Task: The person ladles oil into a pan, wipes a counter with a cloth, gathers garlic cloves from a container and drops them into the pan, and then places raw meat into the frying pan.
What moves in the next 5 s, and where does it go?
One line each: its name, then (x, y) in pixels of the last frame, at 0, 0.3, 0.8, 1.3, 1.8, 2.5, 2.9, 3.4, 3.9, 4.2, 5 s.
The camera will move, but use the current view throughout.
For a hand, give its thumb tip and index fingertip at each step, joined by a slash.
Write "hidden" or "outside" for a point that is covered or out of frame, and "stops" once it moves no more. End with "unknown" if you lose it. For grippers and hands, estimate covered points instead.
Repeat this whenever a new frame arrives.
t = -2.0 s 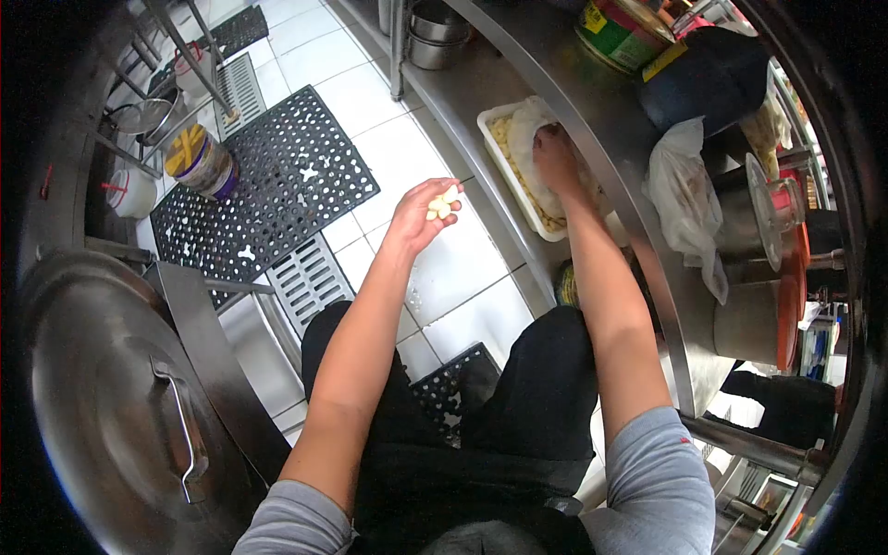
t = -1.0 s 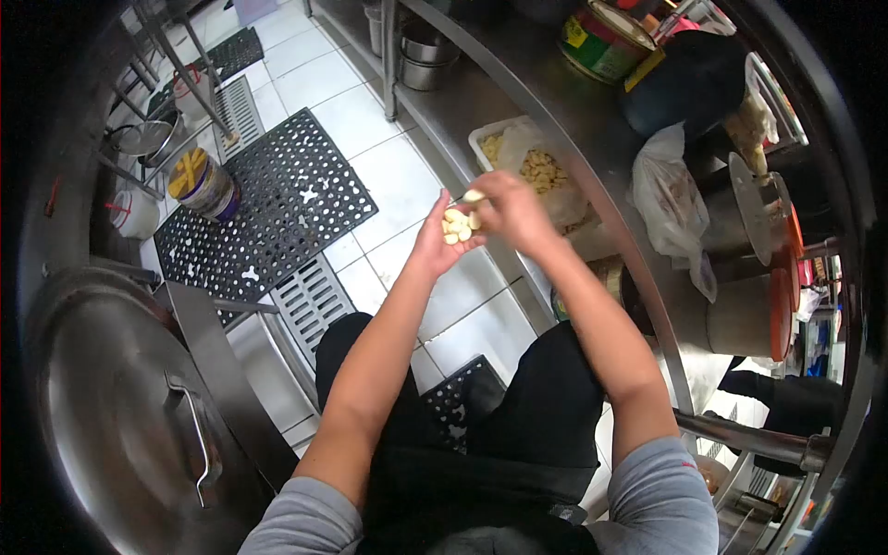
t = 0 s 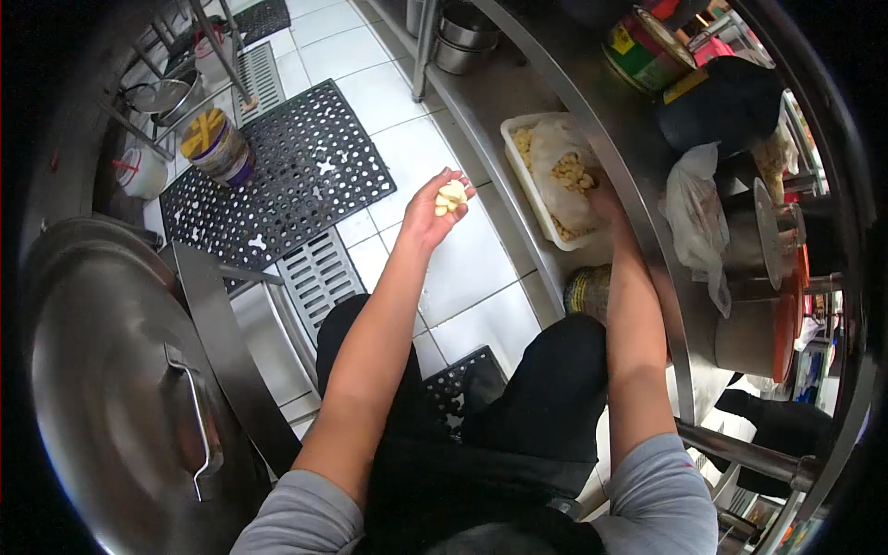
handful of peeled garlic cloves: (450, 197) (453, 199) (468, 207) (469, 198) (459, 200) stops
left hand: (448, 172)/(458, 176) (451, 172)/(463, 176) (463, 173)/(480, 178) (467, 175)/(478, 176) (459, 175)/(468, 178) (458, 175)/(467, 179) (458, 174)/(466, 178) (458, 176)/(468, 180) (464, 176)/(474, 180) (463, 175)/(473, 180) (459, 171)/(470, 176)
right hand: (588, 175)/(592, 163) (582, 175)/(587, 162) (488, 188)/(482, 172) (536, 162)/(536, 154) (581, 188)/(585, 168) (577, 189)/(591, 167) (590, 191)/(601, 171) (585, 170)/(594, 161) (566, 171)/(575, 163) (590, 171)/(604, 163) (584, 177)/(595, 168)

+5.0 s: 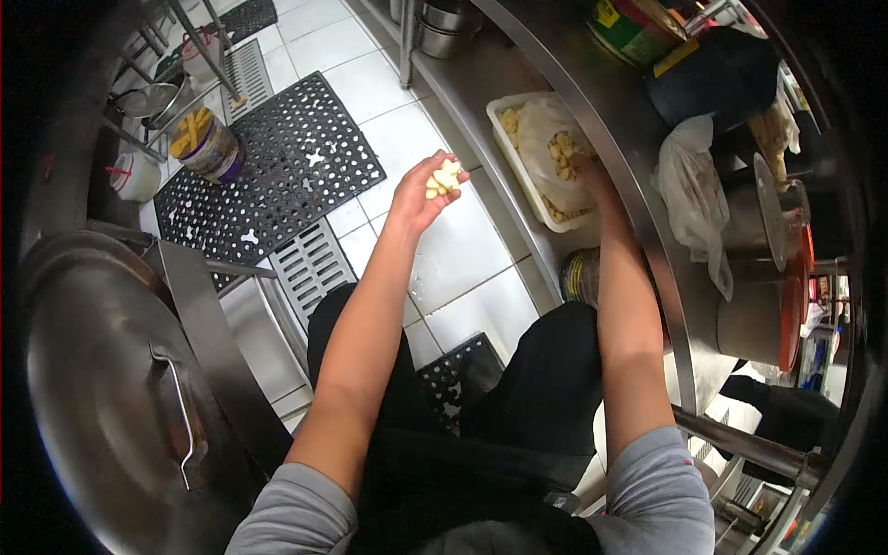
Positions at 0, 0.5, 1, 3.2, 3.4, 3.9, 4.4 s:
handful of peeled garlic cloves: (443, 178) (420, 178) (503, 426) hidden hidden hidden hidden
small handful of garlic cloves: hidden (505, 233) (590, 517) hidden hidden hidden hidden
left hand: (440, 153)/(452, 158) (413, 148)/(429, 147) (593, 410)/(616, 391) unknown
right hand: (576, 157)/(587, 147) (511, 223)/(501, 230) (610, 477)/(575, 496) unknown

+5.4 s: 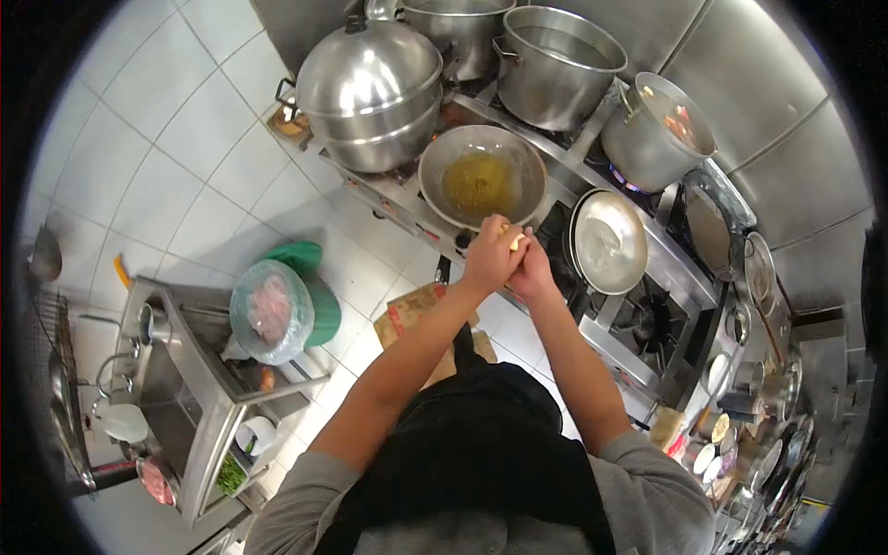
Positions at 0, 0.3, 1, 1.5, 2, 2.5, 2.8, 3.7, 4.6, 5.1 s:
handful of peeled garlic cloves: (515, 240) (497, 217) (483, 186) stops
steel bowl of raw meat: (158, 483) (158, 483) (158, 483) (158, 483) (158, 483) (158, 483) (158, 483) (164, 468) (354, 378) (577, 343)
slab of raw marbled meat: (155, 483) (155, 483) (155, 483) (155, 483) (155, 483) (155, 483) (155, 483) (161, 467) (352, 384) (581, 349)
left hand: (527, 243)/(519, 233) (500, 204)/(495, 205) (334, 221)/(347, 220) (367, 495)/(371, 500) (356, 492)/(361, 494) (334, 509)/(343, 502) (205, 510)/(209, 500) (171, 475)/(173, 472) (314, 397)/(321, 376) (532, 328)/(538, 324)
right hand: (527, 229)/(506, 226) (505, 203)/(492, 202) (521, 245)/(495, 242) (297, 514)/(297, 512) (257, 522)/(262, 523) (234, 513)/(240, 517) (227, 509)/(234, 511) (237, 476)/(242, 475) (409, 404)/(409, 388) (598, 391)/(603, 390)

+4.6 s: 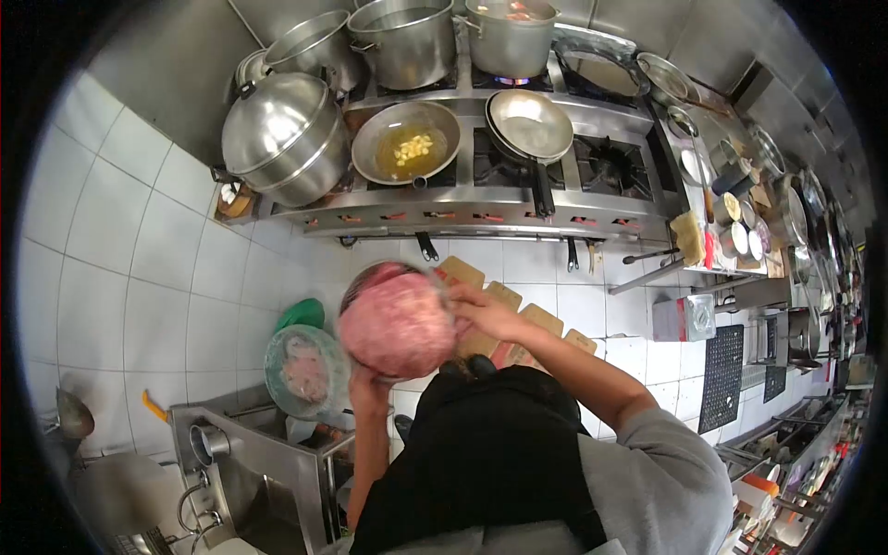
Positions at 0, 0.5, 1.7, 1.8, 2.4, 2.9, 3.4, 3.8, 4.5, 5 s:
steel bowl of raw meat: (397, 321) (550, 184) (537, 125) stops
slab of raw marbled meat: (398, 325) (556, 185) (542, 122) stops
left hand: (374, 367)/(370, 350) (510, 197)/(513, 193) (529, 144)/(538, 153) (526, 170)/(534, 179) (556, 431)/(549, 439) (663, 461)/(657, 459) outside stops
right hand: (454, 305)/(447, 298) (595, 208)/(599, 206) (576, 134)/(575, 129) (575, 119)/(573, 114) (454, 273)/(431, 269) (554, 390)/(545, 401) (610, 463)/(603, 470) (638, 477)/(628, 476) stops

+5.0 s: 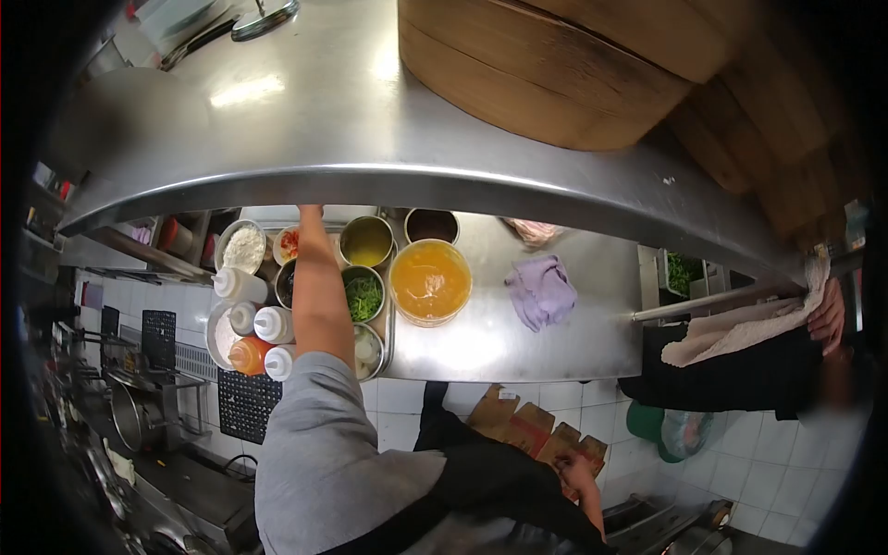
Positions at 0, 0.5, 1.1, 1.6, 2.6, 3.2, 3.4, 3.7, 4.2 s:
handful of ginger slices: hidden (447, 220) (619, 543) outside stops
left hand: (325, 169)/(312, 174) (457, 217)/(472, 208) outside/(621, 552) outside outside (761, 510)/(759, 508) (854, 348)/(851, 348) (865, 276)/(864, 284) (852, 329)/(842, 321)
right hand: (557, 463)/(560, 456) (601, 436)/(600, 416) (628, 554)/(627, 539) outside outside outside outside (580, 548)/(575, 544) (509, 543)/(503, 543)

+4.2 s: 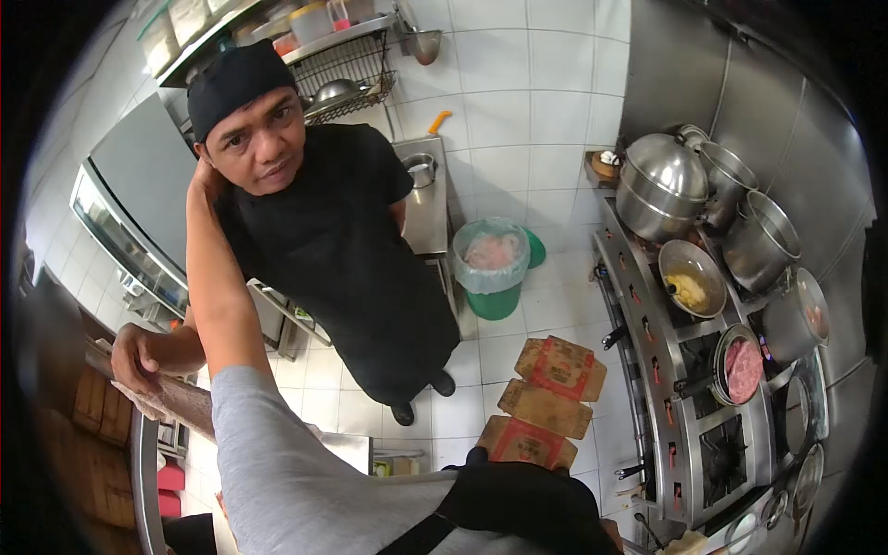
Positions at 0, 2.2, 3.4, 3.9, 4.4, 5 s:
left hand: (226, 130)/(239, 141) (331, 474)/(313, 466) (543, 430)/(541, 414) (500, 494)/(495, 489) (506, 421)/(502, 425) (544, 402)/(539, 406)
right hand: (595, 514)/(596, 516) (761, 457)/(762, 429) (645, 493)/(649, 482) (693, 463)/(701, 458) (732, 391)/(749, 377) (758, 376)/(765, 373)

